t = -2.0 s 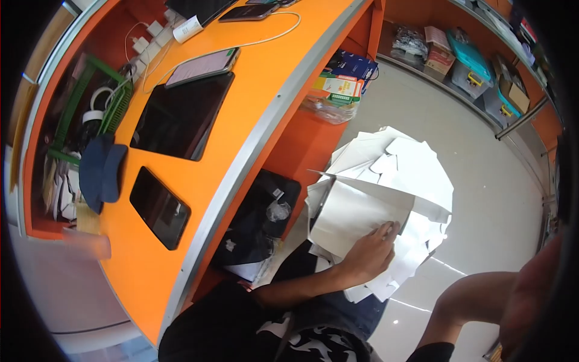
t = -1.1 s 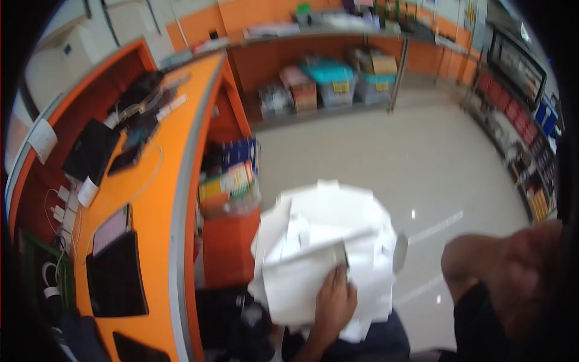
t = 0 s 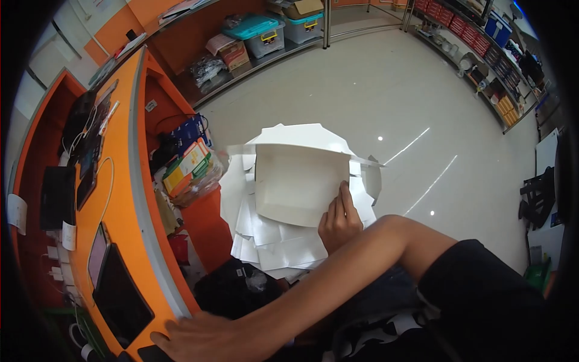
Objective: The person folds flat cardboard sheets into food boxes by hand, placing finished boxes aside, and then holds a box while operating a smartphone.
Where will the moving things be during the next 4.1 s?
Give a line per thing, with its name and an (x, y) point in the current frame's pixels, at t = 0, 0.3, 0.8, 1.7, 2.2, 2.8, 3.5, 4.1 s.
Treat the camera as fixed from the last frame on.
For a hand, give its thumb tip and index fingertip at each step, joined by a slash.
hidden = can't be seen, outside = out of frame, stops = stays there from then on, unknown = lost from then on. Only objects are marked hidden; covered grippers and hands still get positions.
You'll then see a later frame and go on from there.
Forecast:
blue and orange cardboard food box: (301, 184) (317, 159) (328, 164) stops
black smartphone: (156, 355) (255, 323) (250, 288) (264, 301) stops
left hand: (345, 204)/(341, 183) (355, 192)/(350, 176) (337, 200)/(338, 182) stops
right hand: outside/(174, 341) (282, 344)/(257, 310) (270, 312)/(245, 285) (289, 313)/(248, 285) (271, 300)/(255, 284) (278, 307)/(252, 288) (291, 313)/(252, 286) (281, 313)/(251, 289)

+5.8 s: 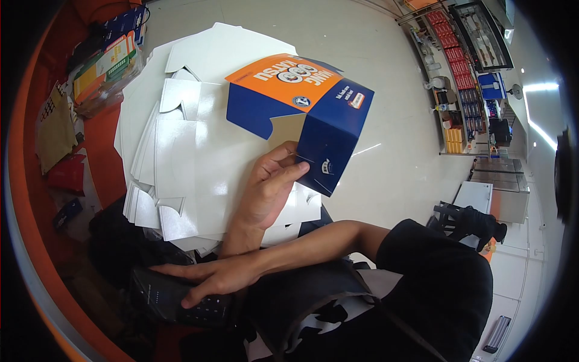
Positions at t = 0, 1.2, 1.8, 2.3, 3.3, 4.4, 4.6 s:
right hand: (188, 309)/(151, 269) (220, 329)/(148, 261) (224, 327)/(149, 259) (222, 323)/(148, 256) (203, 319)/(149, 263) (224, 321)/(151, 261) (227, 324)/(150, 264)

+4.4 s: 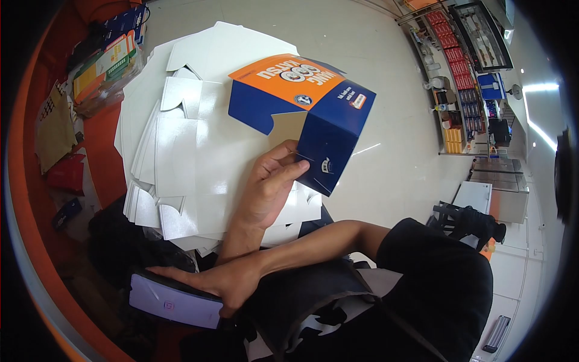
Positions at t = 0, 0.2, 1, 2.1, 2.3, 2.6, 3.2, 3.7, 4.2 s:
right hand: (225, 321)/(151, 261) (228, 324)/(151, 264) (227, 331)/(148, 262) (209, 320)/(148, 267) (216, 320)/(150, 264) (219, 322)/(149, 263) (200, 305)/(151, 268) (200, 311)/(149, 264) (204, 313)/(148, 265)

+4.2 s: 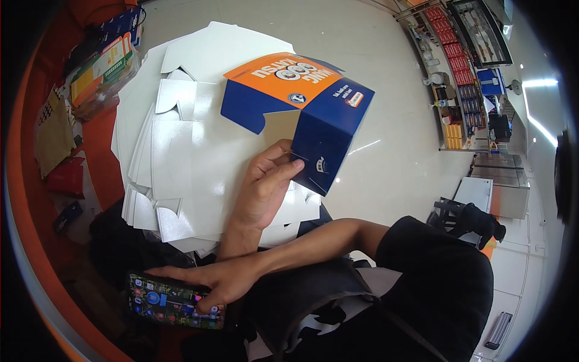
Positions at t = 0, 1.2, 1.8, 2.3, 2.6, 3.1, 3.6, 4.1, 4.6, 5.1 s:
blue and orange cardboard food box: (302, 110) (303, 111) (331, 137) (339, 150) stops
left hand: (298, 163)/(308, 145) (299, 161)/(308, 143) (291, 153)/(305, 146) (287, 147)/(303, 142) (286, 147)/(302, 144) (285, 146)/(301, 144) (286, 146)/(302, 144) (284, 146)/(302, 145) (282, 145)/(300, 144) (271, 141)/(294, 143)
right hand: (203, 314)/(147, 268) (204, 316)/(147, 267) (191, 312)/(147, 264) (195, 307)/(148, 259) (199, 310)/(148, 262) (197, 312)/(149, 263) (203, 309)/(149, 264) (208, 307)/(150, 268) (176, 297)/(150, 268) (175, 297)/(151, 269)

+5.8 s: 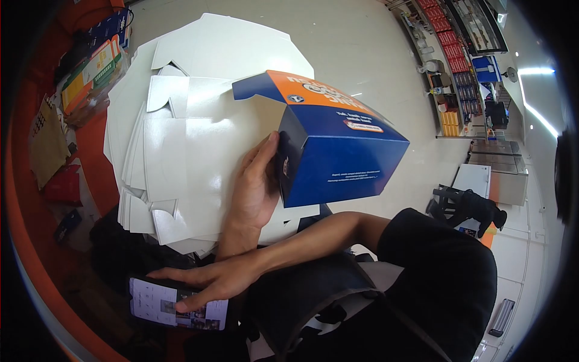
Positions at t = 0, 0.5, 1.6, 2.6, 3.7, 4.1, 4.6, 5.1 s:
right hand: (179, 308)/(152, 279) (202, 317)/(151, 273) (200, 318)/(149, 270) (185, 313)/(149, 276) (180, 305)/(151, 275) (180, 309)/(159, 284) (179, 307)/(158, 285) (176, 303)/(156, 281)

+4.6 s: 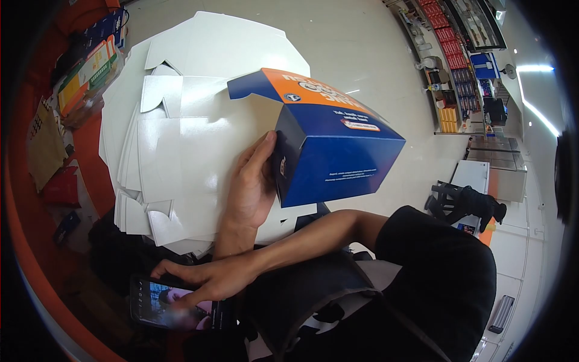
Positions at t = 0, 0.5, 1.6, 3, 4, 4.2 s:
right hand: (176, 309)/(155, 286) (173, 304)/(153, 283) (194, 323)/(155, 282) (168, 299)/(163, 294) (165, 287)/(165, 273) (166, 288)/(165, 270)

